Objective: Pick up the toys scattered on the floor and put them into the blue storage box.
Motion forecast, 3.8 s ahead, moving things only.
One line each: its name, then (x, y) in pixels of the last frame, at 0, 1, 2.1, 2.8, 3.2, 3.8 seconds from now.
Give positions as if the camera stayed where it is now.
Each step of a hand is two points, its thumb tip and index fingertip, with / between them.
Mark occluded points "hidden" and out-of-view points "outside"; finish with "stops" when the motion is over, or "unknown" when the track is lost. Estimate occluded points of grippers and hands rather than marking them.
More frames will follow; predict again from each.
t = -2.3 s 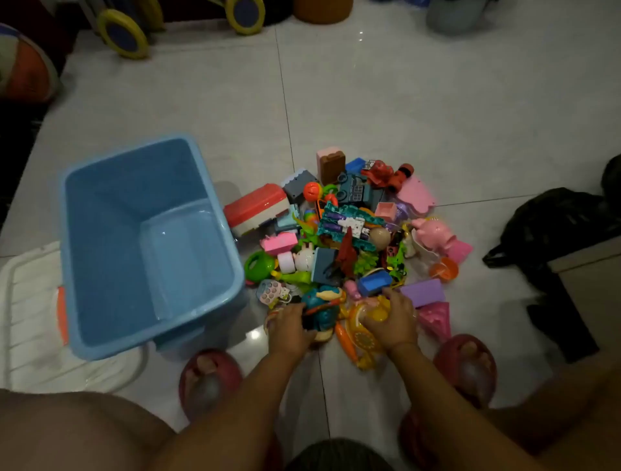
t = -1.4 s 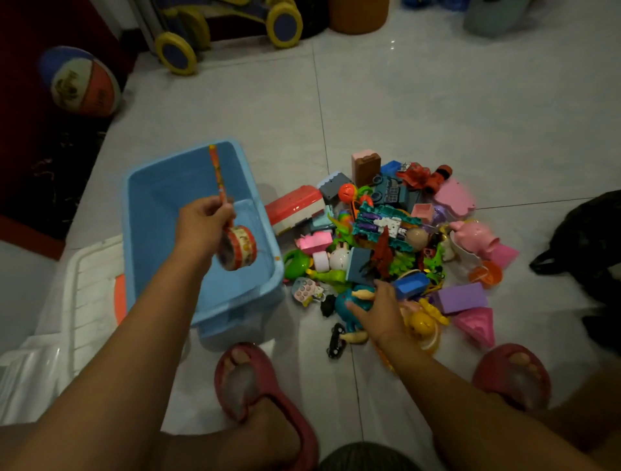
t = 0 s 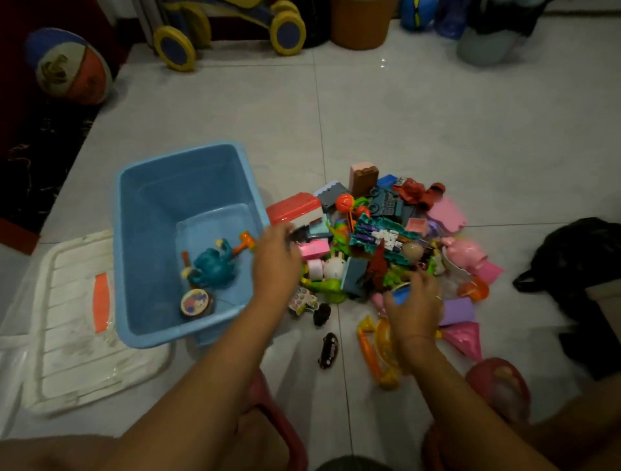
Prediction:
yellow toy telephone base: (387, 340) (407, 304) (422, 178) (215, 250) (246, 299) (249, 300)
orange and yellow toy handset: (370, 353) (388, 361) (353, 311) (189, 283) (216, 315) (214, 304)
left hand: (289, 241)/(291, 225) (401, 362)/(401, 340) (349, 269)/(357, 288) (196, 249)/(187, 257) (223, 274)/(217, 286) (214, 256)/(212, 262)
right hand: (386, 294)/(401, 279) (415, 281)/(433, 258) (425, 143)/(465, 103) (213, 257)/(216, 217) (237, 280)/(238, 259) (219, 269)/(223, 235)

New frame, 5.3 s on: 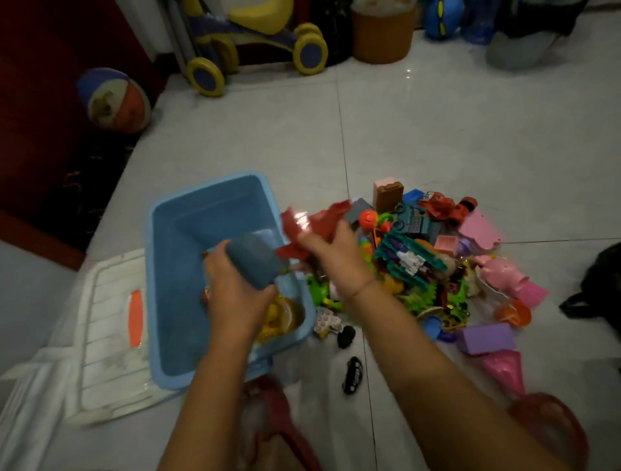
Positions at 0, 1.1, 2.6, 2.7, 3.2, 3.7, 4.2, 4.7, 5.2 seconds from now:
gray and light blue toy house block: (254, 259) (237, 345) stops
dark red toy figure: (312, 227) (238, 247) stops
lime green toy: hidden (355, 310) (214, 259) stops
teal and white robot toy: (408, 259) (395, 262) (269, 260) stops
flat cartoon character toy: (327, 322) (327, 322) (327, 322) (327, 322) (330, 353) (350, 357) (256, 254) (250, 278) (244, 298)
pink toy glasses: (404, 349) (404, 349) (404, 349) (404, 349) (392, 344) (399, 326) (338, 263) hidden hidden
small black toy: (345, 337) (345, 337) (345, 337) (345, 337) (345, 337) (345, 337) (345, 337) (346, 344) (347, 351)
black toy car with white markings: (352, 375) (352, 375) (352, 375) (352, 375) (352, 375) (352, 375) (352, 375) (352, 375) (374, 374)
left hand: (283, 280)/(245, 246) (372, 309)/(347, 287) (379, 300)/(374, 283) (360, 329)/(358, 304) (334, 363)/(322, 333) (358, 354)/(344, 347) (262, 254)/(258, 258) (348, 316)/(358, 305) (343, 353)/(350, 353)
right hand: (291, 232)/(303, 222) (394, 273)/(413, 252) (404, 322)/(425, 304) (411, 341)/(431, 312) (384, 374)/(388, 340) (394, 330)/(399, 313) (333, 269)/(336, 248) (360, 374)/(361, 338) (373, 378)/(364, 370)

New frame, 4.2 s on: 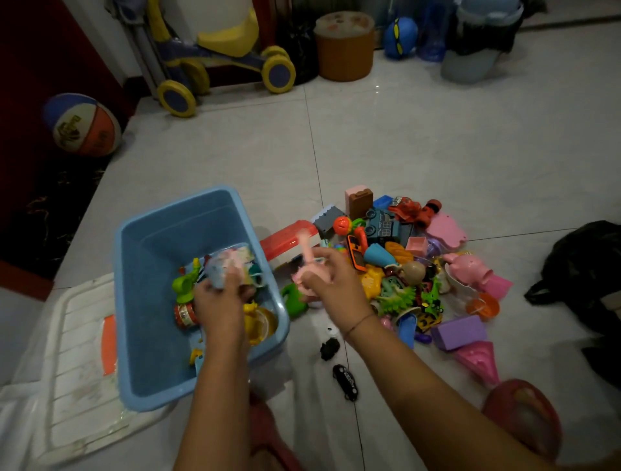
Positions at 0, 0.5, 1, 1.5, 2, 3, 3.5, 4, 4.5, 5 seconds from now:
flat cartoon character toy: (231, 266) (226, 290) (222, 314) stops
pink toy glasses: (310, 269) hidden hidden hidden (249, 353) (249, 353) hidden hidden hidden hidden
small black toy: (330, 349) (330, 353) (330, 357) (215, 250) (204, 321) (204, 321) hidden hidden hidden hidden
black toy car with white markings: (345, 382) (345, 382) (357, 376) (286, 260) (256, 296) hidden hidden hidden hidden hidden
pink toy roof piece: (315, 277) (315, 277) (315, 277) hidden hidden (188, 243) (191, 295) (195, 299) (196, 308) (196, 317)
white round rabbit toy: (340, 294) (340, 294) (340, 294) (342, 293) (344, 292) (263, 266) (220, 310) (229, 315) (262, 333) (262, 333)
left hand: (235, 265)/(233, 269) (324, 320)/(334, 308) (325, 359)/(332, 359) (225, 254)/(228, 246) (318, 262)/(316, 239) (176, 245)/(175, 239) (193, 298)/(193, 299) (175, 291)/(175, 288) (223, 253)/(211, 257) (361, 267)/(345, 252)
right hand: (304, 274)/(306, 254) (342, 379)/(341, 343) (355, 381)/(346, 375) (283, 264)/(283, 244) (336, 295)/(347, 266) (245, 267)/(270, 238) (209, 318)/(222, 279) (221, 323)/(232, 286) (271, 274)/(288, 251) (396, 284)/(424, 271)

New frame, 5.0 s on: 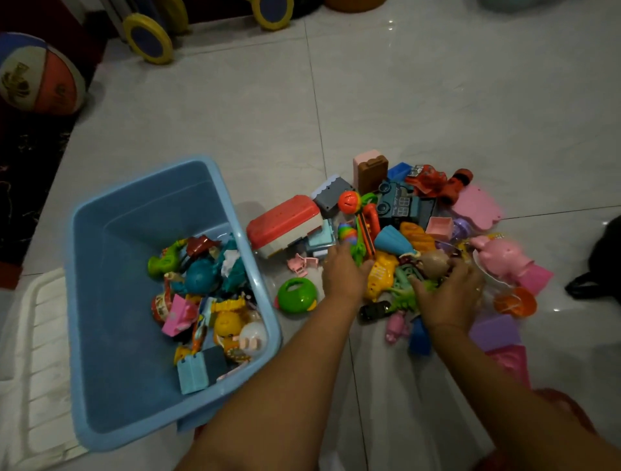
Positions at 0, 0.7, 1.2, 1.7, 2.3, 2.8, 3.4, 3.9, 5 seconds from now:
orange and green dinosaur: (357, 249) (359, 239) (277, 232) (166, 303) (175, 337) stops
green spiky dinosaur tangled with toy cup: (408, 296) (412, 291) (386, 250) (205, 288) (197, 289) stops
pale lavender roll: (331, 467) (331, 467) (331, 467) (331, 467) (331, 467) outside (338, 417) (269, 278) (199, 340)
blue plastic toy tub: (420, 337) (420, 337) (420, 337) (420, 337) (420, 337) (426, 347) (408, 338) (334, 254) (201, 311)
small pink pig figure: (397, 326) (397, 326) (397, 326) (397, 326) (397, 326) (397, 326) (397, 326) (397, 326) (381, 329)
left hand: (372, 259)/(352, 239) (359, 247)/(355, 249) (268, 222)/(269, 219) (147, 302)/(154, 298) (305, 283)/(297, 266) outside/(341, 427) (353, 440)/(339, 406) (292, 307)/(257, 273) (372, 325)/(358, 297)
right hand: (414, 279)/(451, 264) (407, 292)/(432, 279) (389, 251)/(404, 242) (192, 302)/(206, 276) (339, 308)/(344, 289) (409, 368)/(442, 332) (403, 361)/(416, 331) (319, 287)/(334, 253) (370, 343)/(392, 308)

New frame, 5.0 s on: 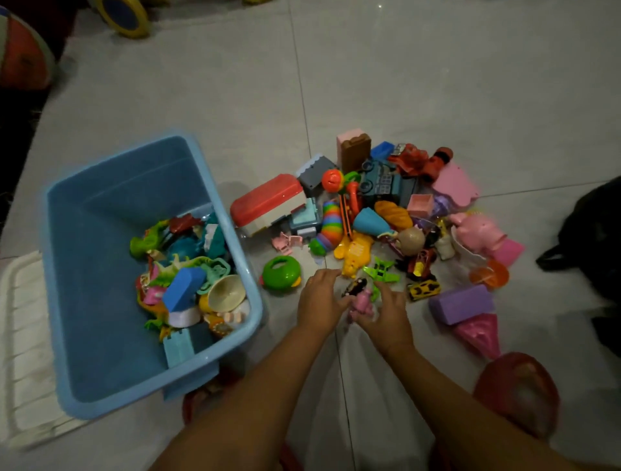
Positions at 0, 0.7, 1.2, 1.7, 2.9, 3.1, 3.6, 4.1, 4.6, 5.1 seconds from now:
dark toy car: (354, 288) (347, 286) (348, 253) (165, 256) (158, 348) stops
small pink pig figure: (363, 303) (364, 305) (369, 264) (205, 271) (231, 305) stops
yellow animal-shaped toy phone: (354, 253) (354, 253) (354, 253) hidden (357, 251) (354, 254) (349, 277) (236, 221) (150, 301) (150, 301)
green toy airplane: (381, 273) (381, 273) (381, 273) (381, 273) (376, 276) (381, 283) (395, 277) (291, 244) (174, 259) hidden
left hand: (353, 298)/(341, 272) (344, 288)/(339, 284) (341, 264)/(340, 253) (148, 274)/(139, 271) (362, 261)/(348, 242) (354, 266)/(347, 250) (353, 297)/(345, 281) (234, 260)/(212, 242) (203, 256)/(165, 241) (315, 247)/(288, 225)
right hand: (352, 315)/(373, 282) (354, 313)/(366, 284) (347, 278)/(370, 246) (185, 302)/(187, 240) (368, 287)/(386, 257) (383, 295)/(385, 268) (385, 288)/(399, 262) (270, 262)/(284, 225) (266, 285)/(284, 242) (387, 252)/(408, 221)

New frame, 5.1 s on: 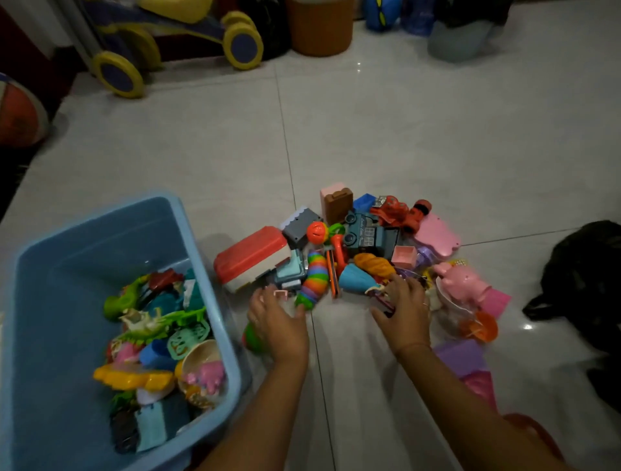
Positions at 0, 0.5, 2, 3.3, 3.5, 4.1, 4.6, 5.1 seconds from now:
red and white pop-up toy box: (252, 257) (254, 251) (131, 280) (130, 261) stops
doll in blue dress: (371, 286) (373, 286) (152, 358) (181, 374) stops
yellow black-spotted toy car: (415, 344) (415, 344) (415, 344) (415, 344) (415, 344) (412, 343) (407, 343) (379, 335)
purple block: (461, 356) (461, 356) (461, 356) (461, 356) (461, 356) (448, 355) (441, 353) (425, 333)
left hand: (300, 305)/(272, 282) (263, 266)/(252, 244) (115, 297)/(123, 302) (88, 230)/(135, 225) (229, 230)/(250, 230) (421, 363)/(413, 343) (411, 357)/(403, 334) (385, 349)/(380, 334)
right hand: (374, 307)/(393, 275) (380, 300)/(390, 279) (147, 372)/(155, 319) (192, 357)/(203, 311) (314, 328)/(335, 296) (432, 352)/(477, 354) (435, 356)/(464, 349) (425, 322)/(435, 321)

